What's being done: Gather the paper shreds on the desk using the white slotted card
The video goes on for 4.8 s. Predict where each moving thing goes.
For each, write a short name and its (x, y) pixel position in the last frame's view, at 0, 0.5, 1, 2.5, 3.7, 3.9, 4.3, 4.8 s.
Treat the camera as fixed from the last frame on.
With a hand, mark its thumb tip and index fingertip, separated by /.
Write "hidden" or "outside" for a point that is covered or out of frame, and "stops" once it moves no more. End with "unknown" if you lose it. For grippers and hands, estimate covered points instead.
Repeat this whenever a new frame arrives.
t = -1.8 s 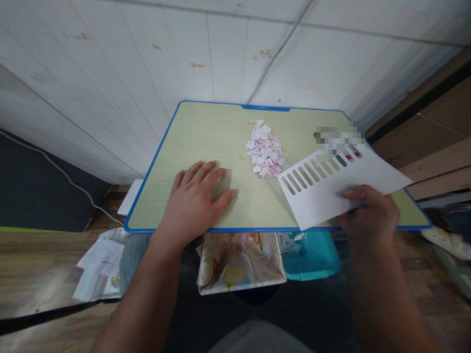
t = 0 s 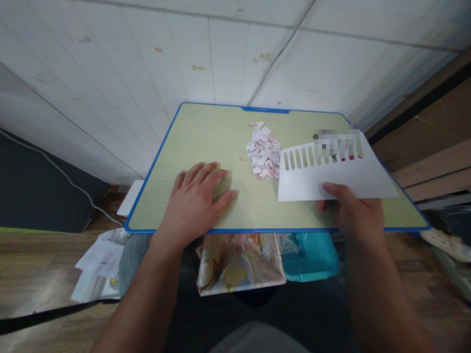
white slotted card: hidden (316, 186) hidden (263, 135) (280, 110) (282, 89) (280, 129) (298, 116)
left hand: (230, 191)/(227, 174) (230, 191)/(228, 174) (230, 191)/(228, 174) (211, 133)/(214, 130) (214, 134)/(217, 133) (214, 133)/(217, 132) (224, 137)/(226, 133) (222, 135)/(223, 133)

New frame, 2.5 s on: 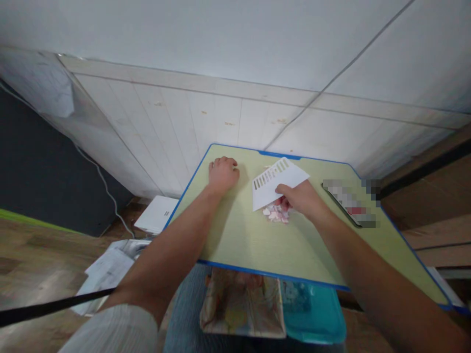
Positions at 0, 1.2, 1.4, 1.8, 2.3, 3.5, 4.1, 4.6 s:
white slotted card: (276, 181) (292, 160) (295, 143) (292, 175) (308, 167) (293, 178) (358, 229) (361, 232)
left hand: (232, 170)/(235, 166) (235, 171)/(237, 169) (235, 171)/(237, 169) (243, 175)/(244, 171) (241, 173)/(242, 170) (239, 171)/(243, 169) (247, 177)/(246, 171) (245, 177)/(244, 170)
right hand: (273, 193)/(275, 193) (300, 160)/(301, 160) (297, 154)/(298, 157) (296, 177)/(288, 177) (309, 179)/(312, 183) (287, 183)/(290, 182) (331, 235)/(330, 244) (336, 242)/(331, 259)

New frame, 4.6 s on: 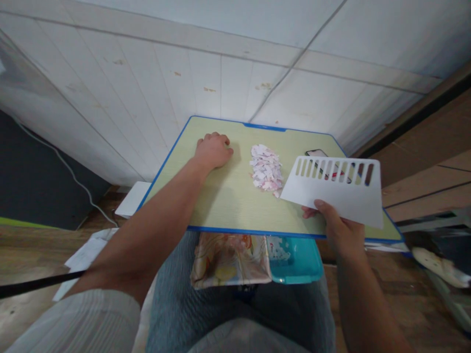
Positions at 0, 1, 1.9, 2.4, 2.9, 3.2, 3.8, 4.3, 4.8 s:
white slotted card: (337, 188) (329, 185) (323, 179) (318, 180) (312, 191) (308, 189) (301, 189) (328, 185) (311, 176)
left hand: (229, 150)/(228, 145) (231, 151)/(232, 145) (233, 152)/(233, 145) (233, 152)/(233, 145) (233, 152)/(233, 145) (233, 152)/(232, 144) (217, 182)/(213, 168) (215, 190)/(213, 176) (215, 191)/(214, 178)
right hand: (315, 200)/(311, 216) (304, 198)/(301, 213) (299, 192)/(298, 205) (296, 195)/(298, 208) (293, 208)/(297, 222) (292, 207)/(300, 222) (290, 208)/(296, 224) (309, 197)/(314, 198) (293, 188)/(291, 204)

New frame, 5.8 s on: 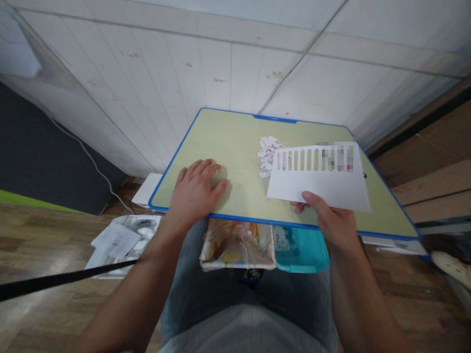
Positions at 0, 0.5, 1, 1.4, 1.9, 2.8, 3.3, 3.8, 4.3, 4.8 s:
white slotted card: (318, 177) (325, 185) (323, 186) (320, 189) (315, 191) (338, 188) (337, 190) (327, 198) (321, 200) (334, 184)
left hand: (223, 180)/(223, 169) (224, 180)/(222, 169) (224, 181)/(223, 169) (224, 181)/(223, 169) (223, 181)/(222, 169) (224, 181)/(223, 169) (224, 180)/(223, 169) (224, 181)/(222, 169) (223, 190)/(225, 175) (223, 190)/(224, 177)
right hand: (301, 191)/(302, 208) (304, 197)/(305, 214) (303, 200)/(306, 216) (300, 203)/(306, 218) (297, 207)/(305, 221) (315, 198)/(314, 216) (313, 202)/(315, 221) (305, 209)/(308, 225) (303, 214)/(303, 220) (309, 197)/(309, 213)

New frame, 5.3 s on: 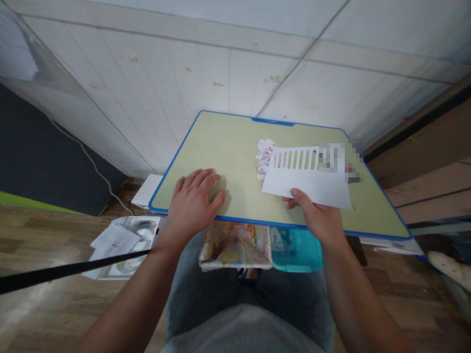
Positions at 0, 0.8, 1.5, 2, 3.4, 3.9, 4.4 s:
white slotted card: (306, 176) (304, 179) (304, 183) (307, 192) (346, 178) (335, 181) (338, 181)
left hand: (221, 190)/(222, 179) (220, 189)/(220, 177) (236, 143)/(238, 146) (241, 149)/(244, 146) stops
right hand: (291, 189)/(292, 209) (290, 191)/(291, 206) (288, 197)/(294, 215) (291, 208)/(295, 207) (324, 187)/(326, 190) (318, 193)/(318, 203) unknown

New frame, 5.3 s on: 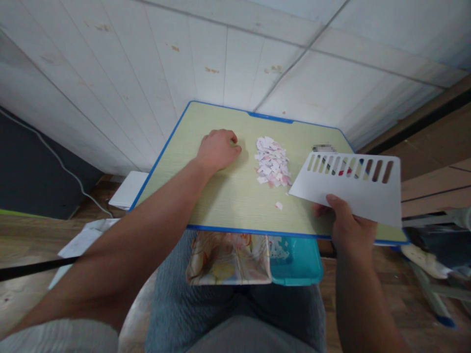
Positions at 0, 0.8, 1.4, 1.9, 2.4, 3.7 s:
white slotted card: (350, 186) (345, 189) (317, 198) (310, 197) (332, 189) (330, 193)
right hand: (325, 196)/(325, 206) (324, 202)/(335, 206) (298, 213)/(306, 227) (295, 212)/(303, 226) (311, 204)/(321, 211) (319, 208)/(327, 203)

